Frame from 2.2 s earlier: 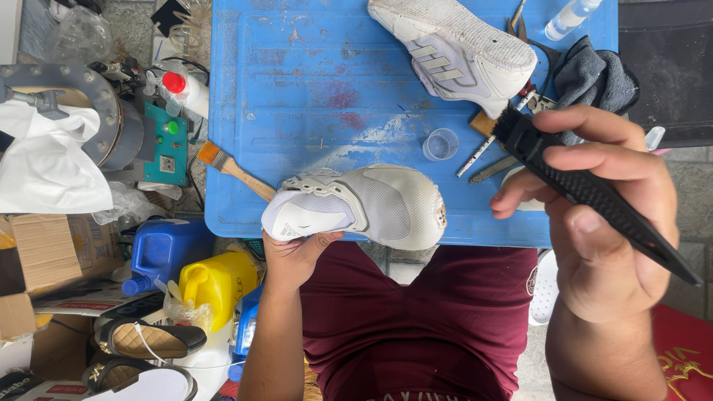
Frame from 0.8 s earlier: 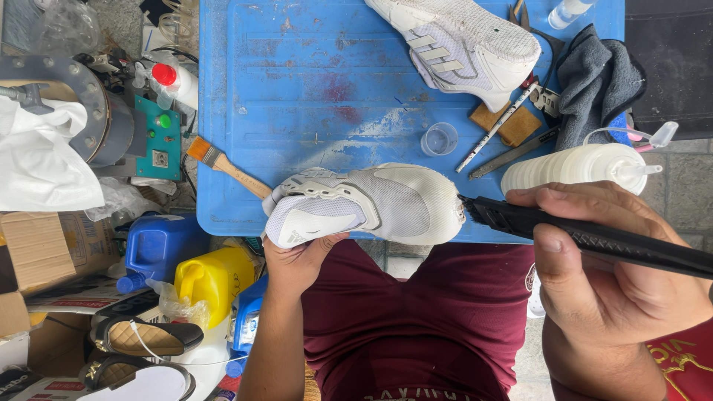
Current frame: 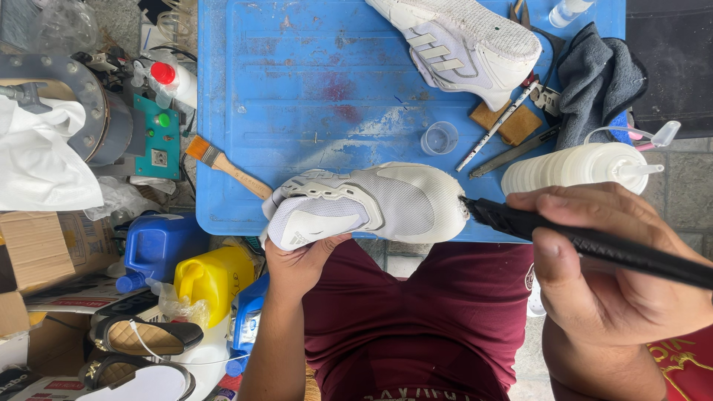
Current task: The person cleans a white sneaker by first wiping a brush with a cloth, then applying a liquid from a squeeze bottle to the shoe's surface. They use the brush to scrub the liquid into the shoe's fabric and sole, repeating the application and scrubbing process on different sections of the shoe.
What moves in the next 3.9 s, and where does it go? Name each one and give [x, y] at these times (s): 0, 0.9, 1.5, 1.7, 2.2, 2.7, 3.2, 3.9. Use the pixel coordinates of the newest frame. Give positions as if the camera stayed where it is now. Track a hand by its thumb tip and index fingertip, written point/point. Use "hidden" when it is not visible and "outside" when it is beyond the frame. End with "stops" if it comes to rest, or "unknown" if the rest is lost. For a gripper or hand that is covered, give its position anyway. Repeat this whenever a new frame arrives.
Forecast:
black cleaning brush: [590, 241] [572, 297] [570, 300] [573, 299] [590, 258] [581, 248] [583, 292] [584, 253]
right hand: [535, 218]/[560, 212] [506, 263]/[530, 242] [504, 261]/[525, 249] [513, 270]/[543, 251] [547, 237]/[573, 215] [550, 238]/[572, 216] [522, 275]/[551, 246] [549, 226]/[587, 227]

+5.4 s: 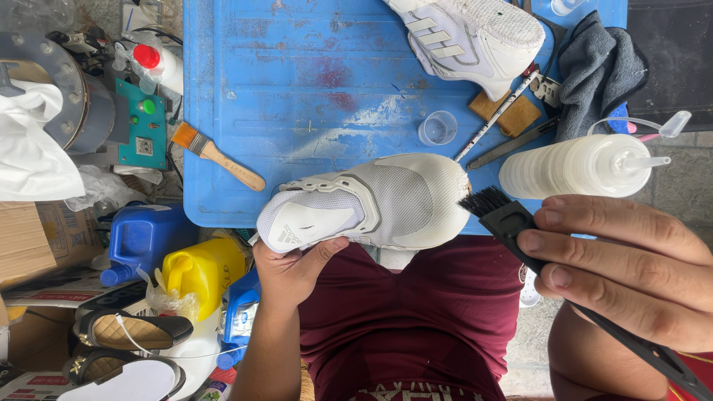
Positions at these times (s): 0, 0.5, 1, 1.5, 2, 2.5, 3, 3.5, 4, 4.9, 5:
white sneaker with scuffed toe: [365, 204] [363, 203] [359, 199] [357, 207] [356, 206] [326, 191] [332, 182] [325, 190] stops
black cleaning brush: [574, 287] [582, 278] [585, 279] [579, 280] [568, 255] [520, 234] [500, 217] [492, 247] [467, 247] stops
left hand: [344, 239]/[330, 214] [342, 241]/[329, 215] [339, 240]/[323, 211] [336, 246]/[325, 216] [328, 231]/[320, 198] [298, 183]/[268, 180] [310, 188]/[266, 182] [463, 283]/[451, 220] [450, 264]/[442, 233] [439, 233]/[429, 213] [439, 231]/[428, 213]
right hand: [537, 274]/[563, 262] [553, 274]/[578, 260] [544, 264]/[572, 252] [536, 263]/[561, 251] [537, 253]/[578, 238] [543, 240]/[534, 225] [520, 227]/[515, 213] [518, 250]/[508, 237] [489, 245]/[480, 238] [486, 260]/[491, 241] [485, 258]/[487, 240]

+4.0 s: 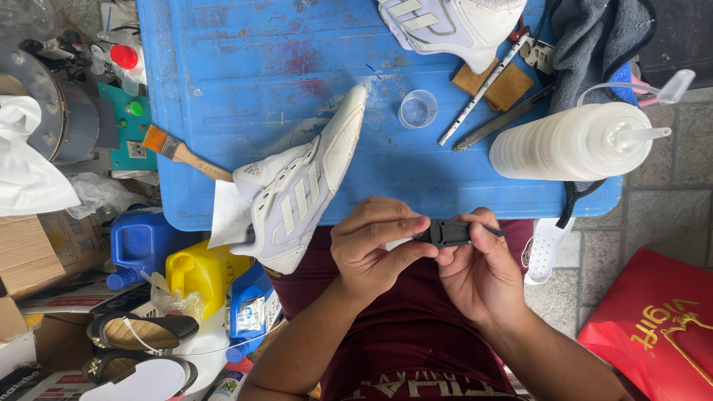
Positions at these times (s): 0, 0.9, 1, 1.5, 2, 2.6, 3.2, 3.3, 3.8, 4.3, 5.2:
white sneaker with scuffed toe: [302, 185] [302, 185] [302, 185] [302, 185] [303, 184] [318, 188] [335, 204] [334, 204] [336, 210] stops
black cleaning brush: [455, 233] [456, 231] [456, 231] [506, 237] [510, 222] [504, 194] [578, 167] [578, 167] [572, 165] [572, 167] [629, 185]
white squeeze bottle: [570, 144] [570, 144] [570, 144] [570, 144] [573, 146] [582, 145] [525, 102] [524, 102] [522, 103] [520, 105] [518, 127]
left hand: [435, 253]/[424, 222] [424, 221]/[411, 201] [424, 219]/[410, 201] [425, 227]/[426, 207] [236, 196]/[218, 210] [284, 211]/[242, 215] [299, 244]/[263, 262] [299, 245]/[263, 264] [301, 250]/[264, 271] stops
right hand: [481, 228]/[470, 223] [476, 246]/[480, 225] [475, 243]/[476, 224] [532, 238]/[515, 232] [618, 190]/[495, 155] [680, 186]/[589, 117] [577, 141]/[563, 64] [574, 142]/[568, 60] [574, 142]/[567, 61] [578, 146]/[564, 62] [578, 171]/[559, 81]

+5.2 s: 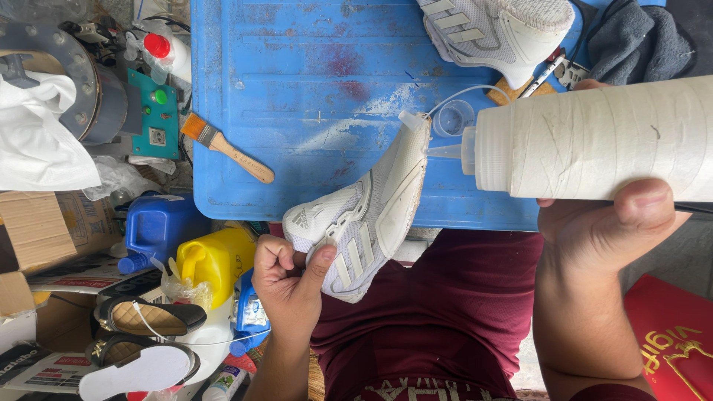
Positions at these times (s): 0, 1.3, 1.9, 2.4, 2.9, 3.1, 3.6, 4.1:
white sneaker with scuffed toe: [364, 214] [361, 211] [361, 210] [360, 209] [359, 207] [359, 208] [359, 207] [346, 197]
black cleaning brush: [685, 208] [682, 217] [685, 231] hidden hidden hidden hidden [499, 224]
white squeeze bottle: [596, 143] [588, 157] [587, 176] [585, 187] [581, 207] [579, 210] [574, 226] [604, 174]
left hand: [328, 249]/[291, 266] [325, 245]/[291, 262] [325, 244]/[290, 261] [325, 244]/[291, 259] [323, 243]/[289, 260] [323, 243]/[289, 259] [322, 241]/[288, 258] [318, 244]/[283, 250]
right hand: [639, 190]/[615, 104] [625, 204]/[598, 131] [614, 222]/[595, 150] [611, 237]/[609, 149] [585, 254]/[602, 156] [582, 258]/[602, 157] [569, 269]/[592, 174] [670, 210]/[599, 143]

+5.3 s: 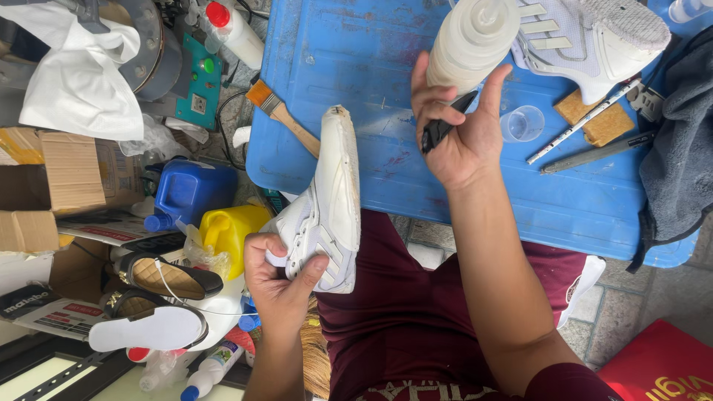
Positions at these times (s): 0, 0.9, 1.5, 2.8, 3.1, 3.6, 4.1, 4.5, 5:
white sneaker with scuffed toe: [323, 209] [373, 231] [376, 233] [377, 230] [375, 227] [376, 225] [378, 221] stops
black cleaning brush: [447, 120] [591, 230] [546, 263] [533, 267] [520, 278] [526, 275] [535, 260] [536, 254] [536, 254]
left hand: [323, 260]/[285, 253] [363, 280]/[321, 263] [365, 282]/[323, 264] [367, 276]/[323, 260] [365, 273]/[321, 259] [365, 273]/[322, 258] [364, 268]/[320, 255] stops
right hand: [515, 64]/[434, 57] [552, 222]/[562, 196] [503, 235]/[530, 214] [493, 241]/[518, 227] [482, 247]/[505, 236] [485, 253]/[506, 241] [501, 248]/[515, 236] [519, 229]/[516, 235] [521, 236]/[518, 237]

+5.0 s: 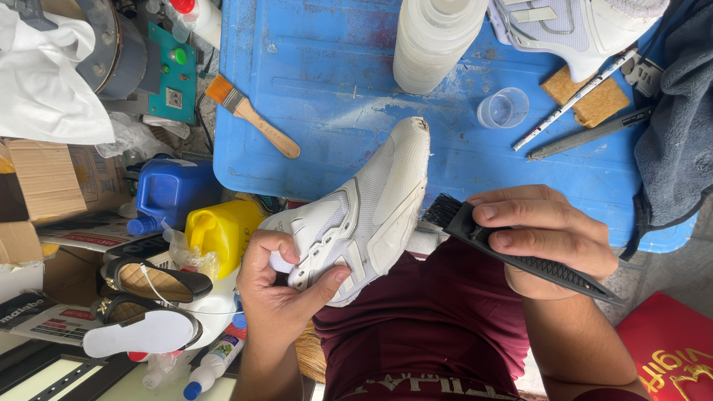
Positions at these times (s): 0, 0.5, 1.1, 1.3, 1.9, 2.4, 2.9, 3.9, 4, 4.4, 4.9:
white sneaker with scuffed toe: [359, 218] [348, 207] [362, 204] [361, 203] [358, 200] [360, 199] [364, 201] [371, 200] [371, 200] [373, 197] [372, 194]
black cleaning brush: [521, 252] [527, 254] [533, 251] [523, 263] [528, 246] [525, 245] [548, 232] [505, 210] [513, 210] [513, 222] [501, 230]
left hand: [344, 269]/[295, 259] [341, 264]/[296, 254] [351, 271]/[306, 255] [351, 270]/[307, 254] [349, 268]/[306, 253] [349, 270]/[307, 252] [347, 272]/[305, 251] [359, 273]/[317, 253] stops
right hand: [505, 233]/[503, 233] [491, 230]/[507, 217] [496, 228]/[512, 207] [490, 229]/[507, 217] [494, 206]/[508, 210] [494, 215]/[503, 213] [507, 226]/[518, 219] [506, 209]/[492, 230] [511, 208]/[497, 231] [513, 219]/[499, 238] [500, 229]/[490, 243]

